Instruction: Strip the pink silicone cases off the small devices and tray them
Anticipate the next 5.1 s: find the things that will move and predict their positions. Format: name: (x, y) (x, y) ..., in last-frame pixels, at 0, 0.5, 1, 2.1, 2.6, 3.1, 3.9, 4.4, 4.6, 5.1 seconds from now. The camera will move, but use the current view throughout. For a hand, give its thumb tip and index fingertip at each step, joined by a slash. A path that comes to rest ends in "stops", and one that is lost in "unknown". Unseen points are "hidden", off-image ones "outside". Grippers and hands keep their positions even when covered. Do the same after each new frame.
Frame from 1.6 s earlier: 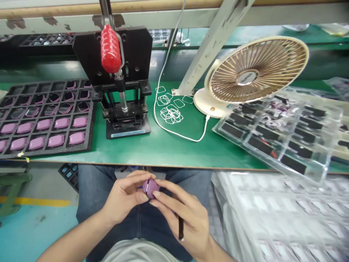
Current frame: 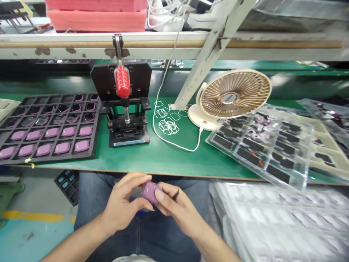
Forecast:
black tweezers: (161, 199) (163, 181) (169, 115) hidden (171, 172) (136, 143) (13, 44) (117, 110) (144, 127) (192, 157)
red-handled press lever: (122, 81) (122, 81) (122, 81) (122, 81) (122, 81) (122, 81) (122, 81) (119, 61) (125, 84) (122, 81)
small pink device: (152, 192) (145, 189) (128, 151) (104, 151) hidden hidden hidden hidden hidden hidden
small pink device: hidden hidden hidden (128, 126) (161, 153) (67, 128) (3, 138) stops
left hand: (152, 202)/(149, 177) (133, 187)/(145, 186) (125, 153)/(132, 149) (101, 155)/(104, 146) (125, 135)/(135, 127) (134, 138)/(132, 126) unknown
right hand: (155, 189)/(159, 204) (148, 180)/(151, 195) (148, 114)/(143, 107) (131, 130)/(125, 125) (162, 159)/(158, 148) (59, 134)/(59, 128) outside/(11, 48) (89, 33)/(86, 40) (115, 93)/(106, 75) (198, 141)/(186, 151)

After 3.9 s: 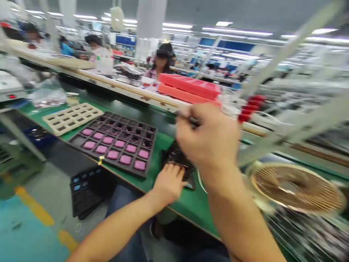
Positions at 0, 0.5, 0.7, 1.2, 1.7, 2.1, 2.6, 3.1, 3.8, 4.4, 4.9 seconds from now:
black tweezers: (188, 119) (219, 169) (232, 189) (264, 240) (256, 243) (257, 258) outside outside outside (272, 208) outside
red-handled press lever: (251, 108) (237, 143) (228, 153) stops
small pink device: (147, 144) (147, 144) (147, 144) (147, 142) (173, 180) (196, 219) (215, 230) (212, 230) (220, 235) (194, 220) (205, 233)
right hand: (173, 110)/(176, 114) (247, 140)/(233, 135) (229, 161)/(227, 149) (272, 225)/(256, 229) (241, 233)/(231, 227) (229, 238)/(228, 232) (227, 246)/(240, 241) (228, 249)/(241, 245) (244, 258)/(253, 259) (259, 200)/(244, 201) outside

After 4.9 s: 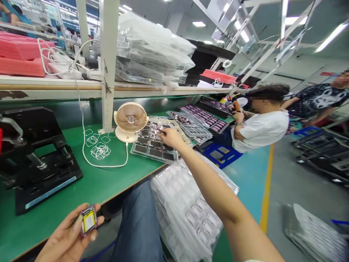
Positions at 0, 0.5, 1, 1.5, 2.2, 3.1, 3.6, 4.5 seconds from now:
black tweezers: (162, 132) (160, 130) (146, 150) (115, 195) (103, 200) (100, 230) (190, 174) hidden
small pink device: (88, 211) (101, 210) (111, 193) (70, 199) (65, 215) (76, 216) (103, 219) (142, 223)
right hand: (158, 134)/(160, 133) (154, 130)/(156, 129) (150, 157)/(150, 160) (91, 201)/(91, 202) (77, 211)/(82, 220) (83, 222)/(94, 225) (184, 172)/(183, 176) (149, 207)/(149, 212)

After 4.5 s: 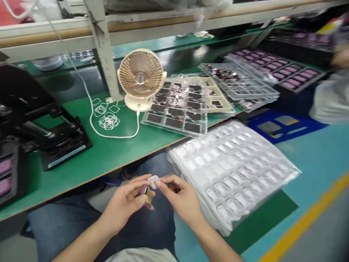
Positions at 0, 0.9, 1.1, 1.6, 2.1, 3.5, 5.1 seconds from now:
black tweezers: hidden (125, 212) (126, 213) (117, 224) (115, 218) hidden hidden
small pink device: (148, 196) (96, 201) (97, 200) (98, 195) (99, 199) (33, 185) hidden
pink case cover: (154, 181) (99, 198) (99, 198) (98, 194) (99, 198) (32, 184) hidden
left hand: (147, 196)/(150, 183) (94, 213)/(98, 187) (94, 213)/(97, 187) (96, 206)/(99, 182) (95, 197)/(94, 190) (31, 186)/(36, 178) (75, 152)/(61, 140)
right hand: (159, 181)/(161, 184) (105, 207)/(98, 204) (106, 207)/(97, 203) (111, 202)/(95, 199) (102, 204)/(108, 209) (65, 147)/(61, 145) unknown

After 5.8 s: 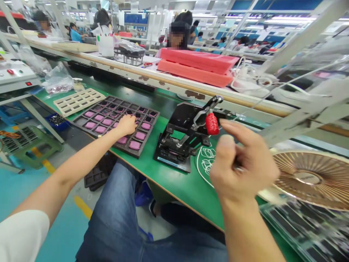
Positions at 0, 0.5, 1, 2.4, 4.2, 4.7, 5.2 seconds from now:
black tweezers: hidden (225, 209) (196, 223) (251, 182) outside (207, 221) (190, 211)
small pink device: hidden (141, 125) (170, 190) (174, 196) (190, 210) (176, 186) (170, 193)
left hand: (138, 123)/(137, 119) (139, 122)/(142, 119) (179, 192)/(177, 188) (172, 189)/(178, 187) (185, 201)/(188, 198) (171, 191)/(168, 182) (169, 200)/(166, 189)
right hand: (220, 141)/(218, 129) (245, 204)/(211, 196) (175, 207)/(179, 200) (231, 166)/(228, 169) (337, 254)/(328, 245) (188, 202)/(180, 203) (179, 203)/(174, 212)

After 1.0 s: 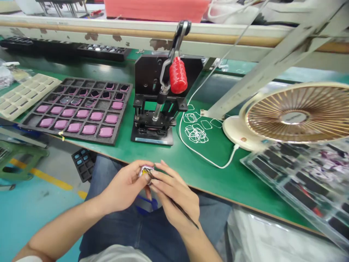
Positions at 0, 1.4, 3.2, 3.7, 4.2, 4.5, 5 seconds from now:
black tweezers: (174, 202) (233, 136) outside (188, 194) (170, 189) stops
small pink device: (146, 173) (153, 177) (170, 186) (147, 169) (145, 178) stops
left hand: (155, 173)/(155, 167) (150, 170)/(159, 164) (165, 179)/(169, 174) (144, 176)/(141, 166) (144, 186)/(139, 175) stops
right hand: (155, 188)/(152, 184) (211, 125)/(209, 129) (319, 187)/(308, 179) (166, 181)/(161, 182) (155, 186)/(154, 193) (153, 184)/(151, 190) (152, 186)/(150, 191)

